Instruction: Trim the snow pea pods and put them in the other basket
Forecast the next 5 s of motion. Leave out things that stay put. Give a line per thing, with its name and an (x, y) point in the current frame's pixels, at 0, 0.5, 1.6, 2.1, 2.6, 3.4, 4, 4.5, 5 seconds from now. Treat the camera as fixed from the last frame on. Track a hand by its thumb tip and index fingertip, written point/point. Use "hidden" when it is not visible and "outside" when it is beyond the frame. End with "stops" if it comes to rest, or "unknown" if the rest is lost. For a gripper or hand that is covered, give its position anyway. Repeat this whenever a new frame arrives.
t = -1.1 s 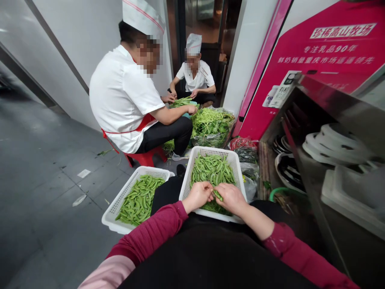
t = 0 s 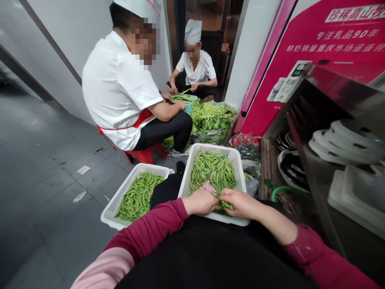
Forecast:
handful of green snow pea pods: (225, 205) (235, 171) hidden hidden hidden hidden hidden hidden hidden
handful of green snow pea pods: hidden hidden hidden hidden hidden hidden hidden (219, 190) (220, 201)
left hand: (217, 208)/(213, 210) (207, 207)/(206, 209) (206, 210)/(206, 211) (216, 202)/(217, 203) (218, 207)/(219, 209) (220, 202)/(217, 206) (210, 207)/(213, 205) (218, 192)/(220, 197) unknown
right hand: (228, 207)/(222, 204) (232, 165)/(231, 164) (213, 182)/(219, 185) unknown

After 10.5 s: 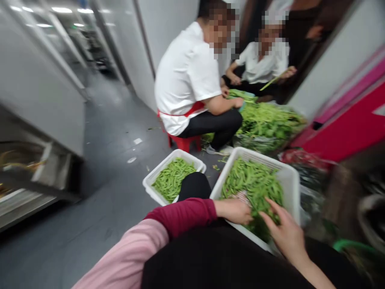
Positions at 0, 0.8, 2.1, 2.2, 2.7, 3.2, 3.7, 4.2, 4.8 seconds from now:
handful of green snow pea pods: hidden (252, 180) (269, 213) (260, 218) (278, 186) (262, 182) (264, 203) (287, 232) (265, 213)
left hand: (251, 222)/(245, 226) (243, 207)/(241, 211) (252, 213)/(246, 216) (250, 216)/(243, 217) (238, 212)/(239, 213) (244, 197)/(243, 201) (254, 197)/(252, 202) (247, 201)/(252, 191) (253, 192)/(250, 198)
right hand: (260, 217)/(259, 208) (247, 175)/(251, 176) (262, 209)/(263, 203) (260, 217)/(262, 219) (275, 173)/(273, 178) (255, 173)/(258, 174) (257, 189)/(261, 193) (280, 224)/(280, 224) (254, 201)/(253, 209)

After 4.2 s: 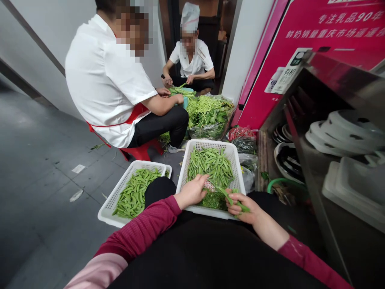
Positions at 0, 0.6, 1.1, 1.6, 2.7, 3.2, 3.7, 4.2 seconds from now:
handful of green snow pea pods: (236, 201) (218, 194) (213, 161) (219, 172) (219, 196) (217, 168) (220, 180) (223, 191)
left hand: (206, 190)/(208, 179) (206, 180)/(205, 188) (203, 201)/(210, 202) (206, 176)/(207, 180) (210, 193)/(208, 194) (204, 201)/(209, 195) (208, 182)/(206, 184) (211, 195)/(211, 196)
right hand: (230, 198)/(231, 197) (208, 188)/(211, 195) (212, 160)/(210, 160) (213, 176)/(214, 175) (217, 191)/(214, 193) (212, 166)/(214, 164) (212, 172)/(214, 176) (212, 184)/(214, 184)

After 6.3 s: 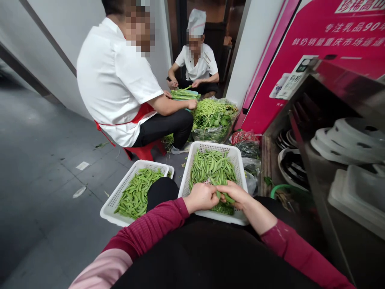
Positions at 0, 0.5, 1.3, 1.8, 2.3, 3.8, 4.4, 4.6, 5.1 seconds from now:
handful of green snow pea pods: (226, 197) (236, 207) (224, 170) (221, 171) (225, 185) (216, 169) (220, 174) (223, 182) (222, 189)
left hand: (215, 195)/(213, 197) (213, 195)/(217, 187) (205, 204)/(209, 196) (207, 183)/(208, 188) (213, 186)/(213, 191) (203, 206)/(205, 204) (209, 184)/(207, 184) (215, 187)/(213, 188) (217, 200)/(215, 201)
right hand: (216, 186)/(219, 187) (226, 200)/(225, 200) (218, 166)/(221, 164) (215, 168)/(216, 166) (219, 187)/(220, 184) (212, 164)/(214, 163) (217, 168)/(217, 167) (218, 174)/(218, 174) (215, 180)/(216, 175)

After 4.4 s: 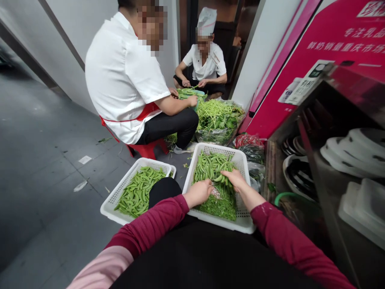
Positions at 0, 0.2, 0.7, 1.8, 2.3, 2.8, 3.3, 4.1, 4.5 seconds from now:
handful of green snow pea pods: (224, 178) (228, 187) (227, 195) (234, 201) (196, 172) hidden hidden hidden hidden
left hand: (213, 188)/(211, 187) (220, 192)/(218, 192) (221, 205)/(219, 206) (220, 197)/(217, 201) (210, 214)/(209, 216) unknown
right hand: (221, 171)/(222, 171) (223, 179)/(223, 178) (220, 184)/(221, 179) (227, 200)/(224, 198) (192, 164)/(190, 163) (160, 166)/(162, 165) (227, 170)/(220, 168) (223, 183)/(220, 185) (230, 189)/(232, 189)

